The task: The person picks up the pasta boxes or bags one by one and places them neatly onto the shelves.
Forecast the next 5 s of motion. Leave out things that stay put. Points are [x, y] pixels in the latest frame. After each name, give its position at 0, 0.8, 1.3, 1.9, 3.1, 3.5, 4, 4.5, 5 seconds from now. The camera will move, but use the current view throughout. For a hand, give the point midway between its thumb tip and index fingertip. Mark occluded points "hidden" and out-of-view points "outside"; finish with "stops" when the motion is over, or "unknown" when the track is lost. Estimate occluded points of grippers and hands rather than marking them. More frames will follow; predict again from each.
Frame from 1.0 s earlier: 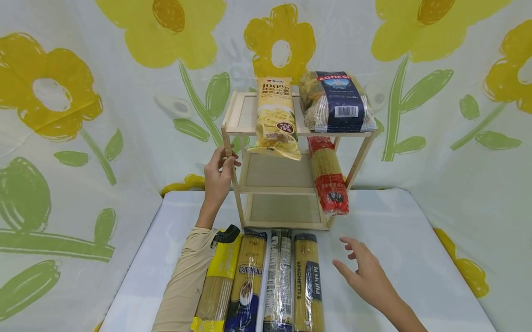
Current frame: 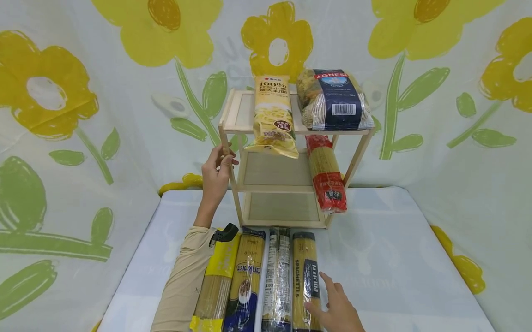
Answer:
La Sicilia spaghetti pack with navy label: [306, 281] [305, 280] [310, 280] [311, 278] [312, 262] [310, 244] [307, 213] [304, 190] [299, 175]
right hand: [310, 291] [304, 298] [307, 297] [310, 298] [313, 283] [311, 261] [309, 230] [302, 205] [297, 187]

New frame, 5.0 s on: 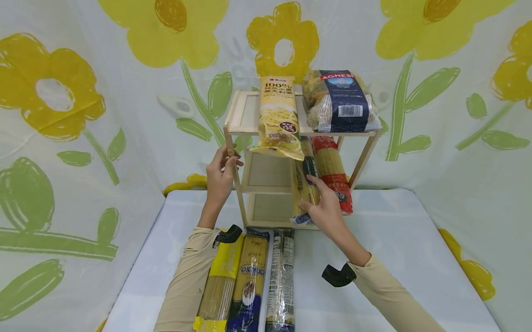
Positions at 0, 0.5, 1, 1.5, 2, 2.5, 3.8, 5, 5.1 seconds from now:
right hand: [302, 188] [299, 175] [299, 170] [298, 180] [295, 195] [297, 209] [293, 249] [278, 282] [277, 284]

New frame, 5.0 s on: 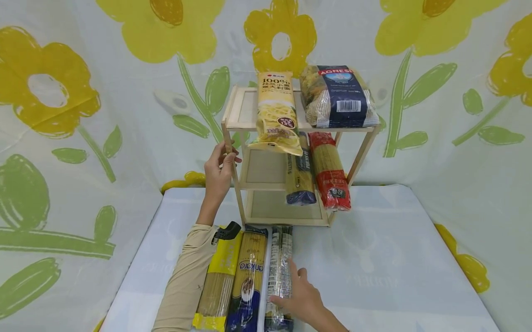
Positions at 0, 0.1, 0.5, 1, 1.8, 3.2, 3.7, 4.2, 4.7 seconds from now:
clear spaghetti pack with white printed text: [280, 276] [280, 276] [280, 275] [284, 276] [287, 277] [283, 269] [281, 262] [279, 233] [273, 195]
right hand: [277, 278] [275, 280] [269, 285] [275, 284] [282, 288] [279, 279] [279, 273] [276, 242] [269, 197]

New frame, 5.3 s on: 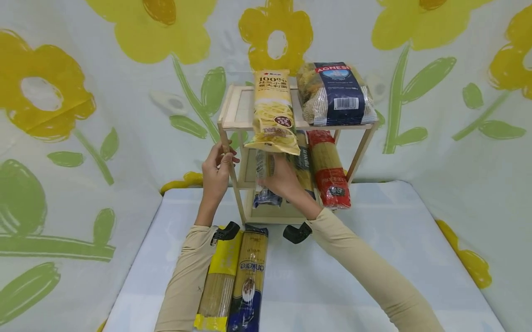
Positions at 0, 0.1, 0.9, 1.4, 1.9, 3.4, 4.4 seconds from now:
left hand: [229, 146] [230, 147] [230, 147] [231, 149] [221, 170] [255, 299] [256, 304]
right hand: [261, 162] [261, 161] [260, 173] [324, 146] [380, 130] [361, 139] [361, 139]

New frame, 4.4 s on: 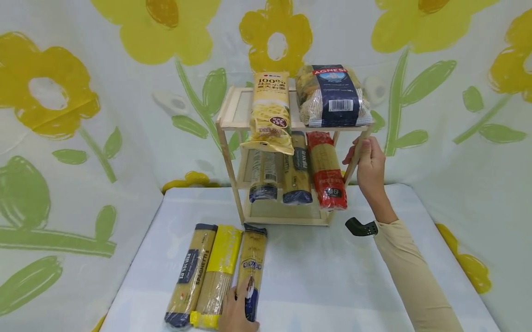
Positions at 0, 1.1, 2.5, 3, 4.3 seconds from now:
blue and gold Ankara spaghetti pack: [251, 272] [262, 261] [294, 221] [307, 209] [314, 214]
left hand: [252, 302] [257, 285] [295, 231] [308, 221] [310, 238]

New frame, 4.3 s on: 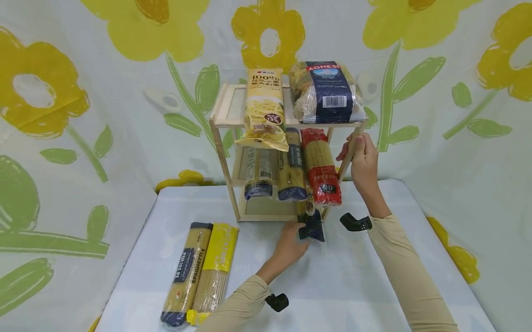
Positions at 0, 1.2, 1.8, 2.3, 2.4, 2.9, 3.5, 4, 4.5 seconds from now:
bright yellow spaghetti pack: [214, 272] [214, 272] [214, 272] [215, 273] [215, 271] [216, 271] [218, 272] [229, 270] [239, 260]
left hand: [305, 235] [234, 264] [210, 290] [216, 292] [217, 290] [215, 287] [217, 288] [226, 291] [237, 277]

